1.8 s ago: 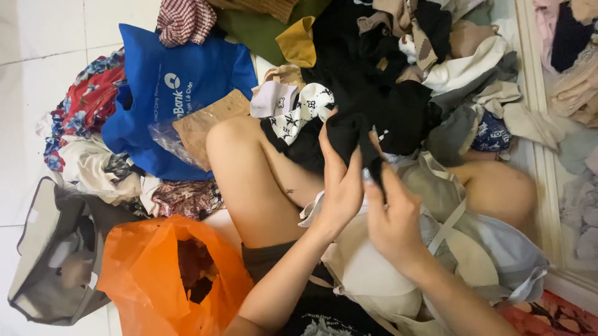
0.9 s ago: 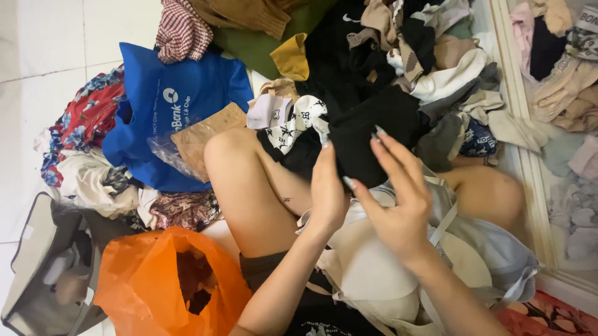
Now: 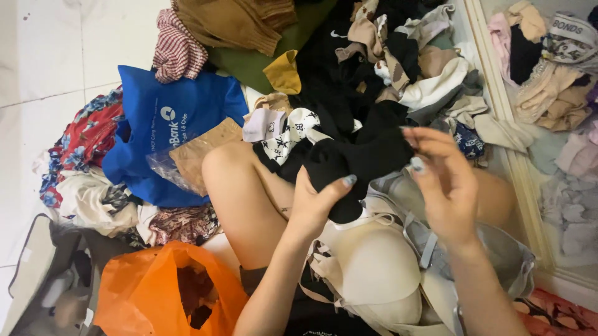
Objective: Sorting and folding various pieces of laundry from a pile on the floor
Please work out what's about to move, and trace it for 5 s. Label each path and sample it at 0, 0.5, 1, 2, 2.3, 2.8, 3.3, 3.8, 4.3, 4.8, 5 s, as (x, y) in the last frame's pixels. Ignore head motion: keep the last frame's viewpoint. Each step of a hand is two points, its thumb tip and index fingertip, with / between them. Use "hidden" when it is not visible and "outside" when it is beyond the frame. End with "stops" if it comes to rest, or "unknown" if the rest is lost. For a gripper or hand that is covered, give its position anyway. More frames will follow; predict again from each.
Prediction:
black sock pair: (350, 168) (365, 175) (362, 170) (367, 151) (367, 157) (373, 160) (378, 169) (365, 175) (381, 172) (374, 171) (378, 168)
left hand: (348, 181)/(344, 166) (354, 179)/(347, 153) (348, 174)/(342, 156) (364, 184)/(351, 142) (387, 185)/(351, 130) (381, 185)/(365, 129) (382, 209)/(369, 141) (371, 197)/(344, 144) (369, 224)/(402, 188) (366, 203)/(370, 147) (365, 198)/(361, 142)
right hand: (416, 166)/(417, 147) (415, 189)/(409, 162) (413, 184)/(417, 165) (409, 159)/(411, 114) (388, 154)/(379, 111) (397, 158)/(398, 119) (404, 150)/(399, 128) (407, 162)/(393, 138) (392, 153)/(395, 127) (392, 147)/(393, 132) (406, 153)/(395, 135)

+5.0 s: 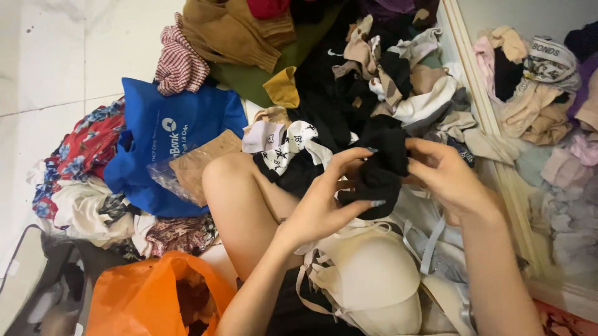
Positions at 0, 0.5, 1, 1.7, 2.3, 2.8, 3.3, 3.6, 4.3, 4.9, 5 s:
black sock pair: (379, 177) (375, 177) (373, 168) (363, 163) (378, 163) (364, 158) (345, 146) (348, 145) (359, 144) (356, 139) (354, 139)
left hand: (369, 206)/(366, 151) (368, 201)/(380, 157) (365, 198)/(377, 158) (354, 164)/(329, 155) (369, 189)/(375, 141) (360, 155)/(346, 137) (329, 146)/(324, 127) (329, 135)/(327, 123) (358, 140)/(336, 124) (362, 147)/(333, 119) (357, 146)/(334, 116)
right hand: (405, 164)/(394, 148) (398, 169)/(380, 143) (397, 164)/(375, 143) (381, 165)/(386, 122) (396, 154)/(378, 135) (379, 156)/(356, 134) (357, 168)/(358, 167) (368, 158)/(374, 136) (382, 150)/(381, 142) (374, 158)/(376, 151) (369, 163)/(371, 154)

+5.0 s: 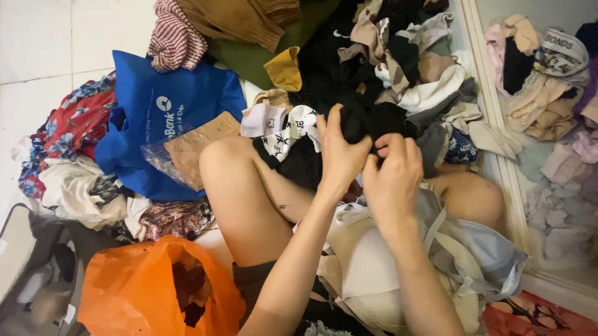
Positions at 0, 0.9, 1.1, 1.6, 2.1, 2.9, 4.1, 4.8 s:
black sock pair: (363, 129) (373, 134) (376, 136) (378, 139) (366, 133) (381, 140) (358, 123) (385, 134)
left hand: (365, 136)/(342, 105) (372, 148)/(360, 123) (374, 146)/(351, 131) (380, 144)/(361, 141) (353, 129)/(340, 130) (386, 153)/(375, 117) (371, 128)/(348, 103) (390, 159)/(389, 112)
right hand: (377, 154)/(381, 146) (382, 148)/(389, 145) (386, 147)/(398, 137) (400, 138)/(404, 134) (369, 152)/(376, 140) (391, 148)/(400, 132) (386, 157)/(391, 160) (413, 131)/(418, 120)

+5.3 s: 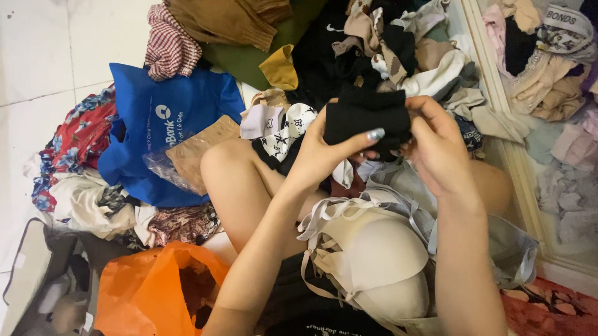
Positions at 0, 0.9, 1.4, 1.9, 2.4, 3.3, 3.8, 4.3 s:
black sock pair: (367, 119) (369, 132) (374, 139) (385, 139) (383, 124) (368, 120) (373, 118) (363, 113)
left hand: (370, 138)/(358, 110) (364, 166)/(362, 87) (375, 164)/(345, 127) (380, 164)/(369, 115) (378, 158)/(369, 115) (351, 119)/(338, 106) (380, 141)/(349, 98) (375, 124)/(339, 105)
right hand: (410, 118)/(403, 107) (395, 146)/(409, 116) (401, 142)/(402, 136) (402, 144)/(394, 129) (378, 137)/(385, 139) (379, 153)/(397, 127) (398, 144)/(411, 117) (396, 121)/(404, 107)

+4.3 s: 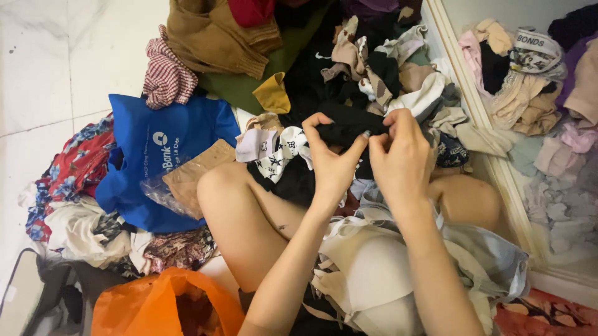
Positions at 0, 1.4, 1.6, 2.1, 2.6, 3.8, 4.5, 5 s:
black sock pair: (353, 128) (360, 132) (364, 132) (369, 112) (360, 92) (73, 262) hidden hidden
left hand: (365, 137)/(330, 121) (373, 143)/(355, 96) (372, 144)/(356, 96) (370, 124)/(358, 77) (348, 102)/(357, 57) (124, 259)/(25, 255) (61, 269)/(66, 279) (70, 239)/(40, 241)
right hand: (384, 134)/(391, 122) (377, 157)/(383, 128) (384, 147)/(393, 133) (385, 131)/(380, 135) (350, 137)/(360, 137) (265, 194)/(252, 162) (319, 186)/(310, 163) (368, 130)/(371, 106)

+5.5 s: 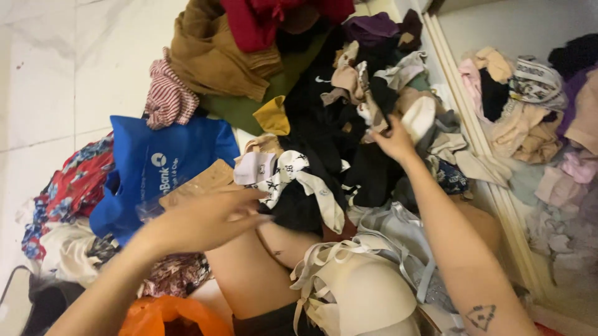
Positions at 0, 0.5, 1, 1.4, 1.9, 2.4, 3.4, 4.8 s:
fuzzy white and brown sock: (365, 112) (365, 112) (365, 112) (365, 112) (363, 120) (332, 194) (333, 213) (304, 122)
fuzzy white and brown sock: (347, 54) (347, 54) (347, 54) (347, 54) (347, 54) (347, 54) (347, 54) (366, 56)
plain white sock: (419, 118) (419, 118) (419, 118) (389, 144) (382, 152) (376, 159) stops
single black sock: (383, 95) (376, 112) (364, 185) hidden hidden hidden hidden hidden
left hand: (263, 222)/(269, 194) (354, 192)/(344, 180) (358, 231)/(353, 215) (334, 218)/(337, 211) (332, 219)/(339, 215) (328, 188)/(339, 181) (335, 167)/(326, 165) (267, 116)/(290, 97)
right hand: (373, 134)/(390, 115) (368, 133)/(387, 96) (370, 168)/(370, 156) (386, 171)/(395, 155) (369, 128)/(363, 128) (331, 254)/(331, 242) (350, 107)/(347, 93) (382, 74)/(391, 65)

